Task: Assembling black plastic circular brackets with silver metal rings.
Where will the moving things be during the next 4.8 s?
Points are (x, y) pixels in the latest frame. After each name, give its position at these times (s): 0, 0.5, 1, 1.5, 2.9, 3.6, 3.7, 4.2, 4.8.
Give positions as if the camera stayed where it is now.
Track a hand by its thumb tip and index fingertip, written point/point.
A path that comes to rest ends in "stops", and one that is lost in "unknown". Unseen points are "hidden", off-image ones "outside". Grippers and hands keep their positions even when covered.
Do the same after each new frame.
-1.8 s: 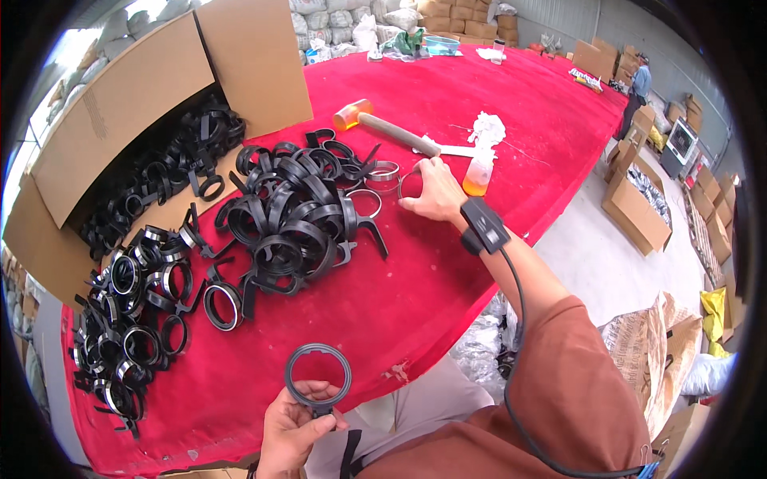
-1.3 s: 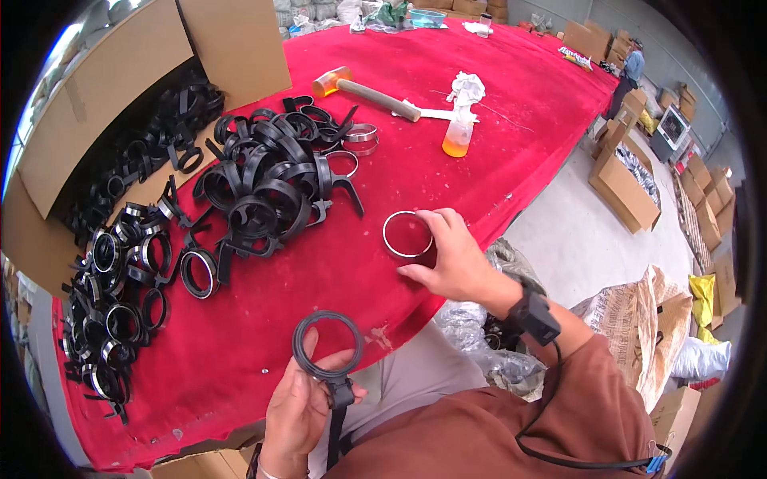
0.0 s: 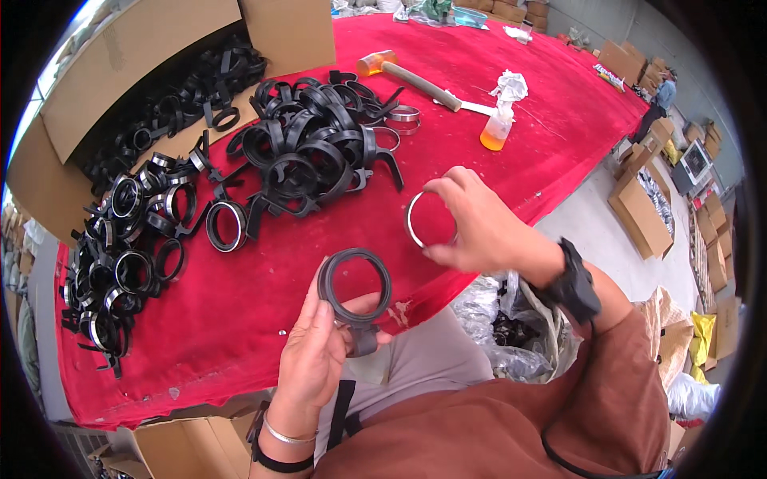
black plastic circular bracket: (356, 286) (351, 285) (353, 289) (293, 288) (136, 195) stops
silver metal ring: (431, 220) (432, 218) (343, 292) (277, 289) (136, 194) stops
black plastic circular bracket: (291, 178) (291, 178) (291, 178) (291, 178) (246, 237) (311, 241) (313, 239) (328, 240) (316, 251)
silver metal ring: (403, 115) (403, 115) (403, 115) (403, 115) (403, 115) (417, 149) (415, 158) (384, 269) (371, 268)
left hand: (321, 298)/(331, 263) (309, 299)/(324, 266) (317, 293)/(334, 264) (258, 298)/(272, 280) (249, 260)/(266, 251) (333, 277)/(329, 258) (340, 271)/(332, 251) (370, 277)/(347, 266) (341, 287)/(329, 263)
right hand: (436, 247)/(434, 196) (437, 250)/(416, 201) (375, 319)/(329, 258) (269, 232)/(293, 270) (313, 196)/(313, 184) (414, 175)/(426, 113) (412, 191)/(426, 123) (386, 312)/(384, 216) (388, 292)/(383, 235)

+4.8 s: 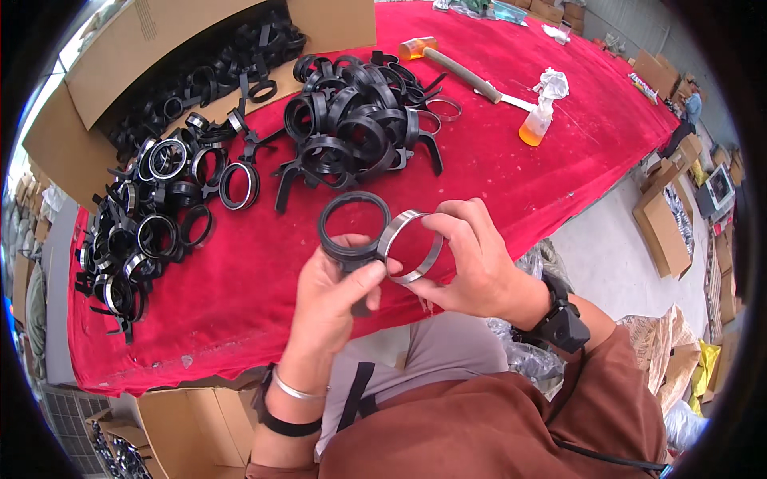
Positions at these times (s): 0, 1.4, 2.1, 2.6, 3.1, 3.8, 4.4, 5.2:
black plastic circular bracket: (355, 225) (368, 261) (190, 184) hidden hidden (218, 210) stops
silver metal ring: (410, 247) (371, 261) (188, 181) hidden hidden (218, 210) stops
black plastic circular bracket: (262, 91) (262, 91) (262, 91) (272, 97) (250, 147) (364, 286) (372, 284) (353, 300)
silver metal ring: (442, 110) (442, 110) hidden hidden hidden (440, 109) (481, 160) (488, 184)
left hand: (379, 263)/(366, 239) (338, 263)/(359, 242) (191, 202)/(176, 195) (247, 213)/(254, 181) (252, 228)/(212, 173) (358, 323)/(360, 320) (371, 326)/(376, 317) (324, 321)/(354, 318)
right hand: (422, 273)/(427, 213) (395, 285)/(338, 232) (258, 89)/(278, 102) (280, 105)/(284, 101) (278, 112)/(266, 123) (435, 126)/(444, 100) (486, 186)/(487, 166) (473, 186)/(495, 173)

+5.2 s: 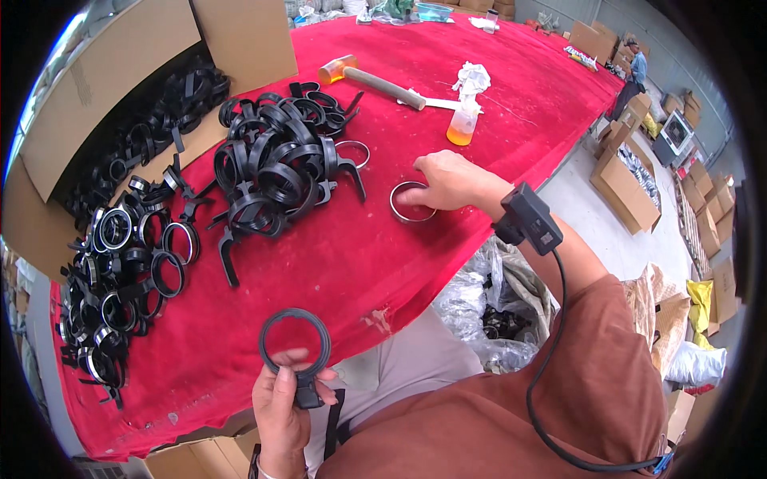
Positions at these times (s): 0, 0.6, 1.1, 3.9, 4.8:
black plastic circular bracket: (295, 344) (283, 337) (313, 309) (97, 245) (97, 245)
silver metal ring: (413, 201) (390, 210) (334, 293) (97, 245) (97, 245)
silver metal ring: (351, 154) (351, 154) (351, 154) (371, 156) (409, 166)
black plastic circular bracket: (248, 216) (248, 216) (248, 216) (248, 216) (243, 237)
black plastic circular bracket: hidden hidden hidden (300, 193) (273, 199)
black plastic circular bracket: hidden hidden hidden (323, 201) (299, 203)
left hand: (276, 366)/(306, 356) (263, 361)/(264, 327) (269, 330)/(277, 293) unknown
right hand: (406, 202)/(429, 183) (406, 228)/(384, 191) (361, 326)/(335, 252) (382, 176)/(381, 165) (402, 181)/(425, 151)

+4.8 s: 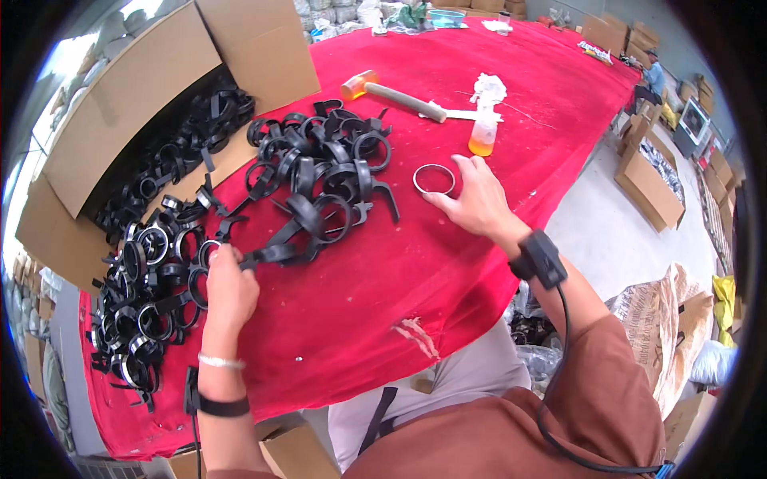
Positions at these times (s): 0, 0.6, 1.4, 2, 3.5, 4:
silver metal ring: (434, 181) (439, 196) (424, 234) (358, 307) (184, 259) (184, 259)
black plastic circular bracket: (278, 253) (296, 266) (327, 295) (353, 304) (184, 259) (184, 259)
black plastic circular bracket: (306, 216) (300, 224) (306, 225) (306, 225) (313, 244) (293, 247)
black plastic circular bracket: (331, 219) (316, 219) (316, 224) (316, 224) (327, 219) (335, 223)
left hand: (249, 274)/(238, 259) (280, 285)/(287, 297) (308, 317)/(323, 299) (325, 316)/(333, 286) (303, 280)/(295, 263) (300, 277)/(282, 258)
right hand: (428, 196)/(449, 165) (434, 212)/(441, 174) (436, 256)/(410, 209) (386, 326)/(337, 280) (339, 256)/(319, 232) (493, 286)/(491, 277)

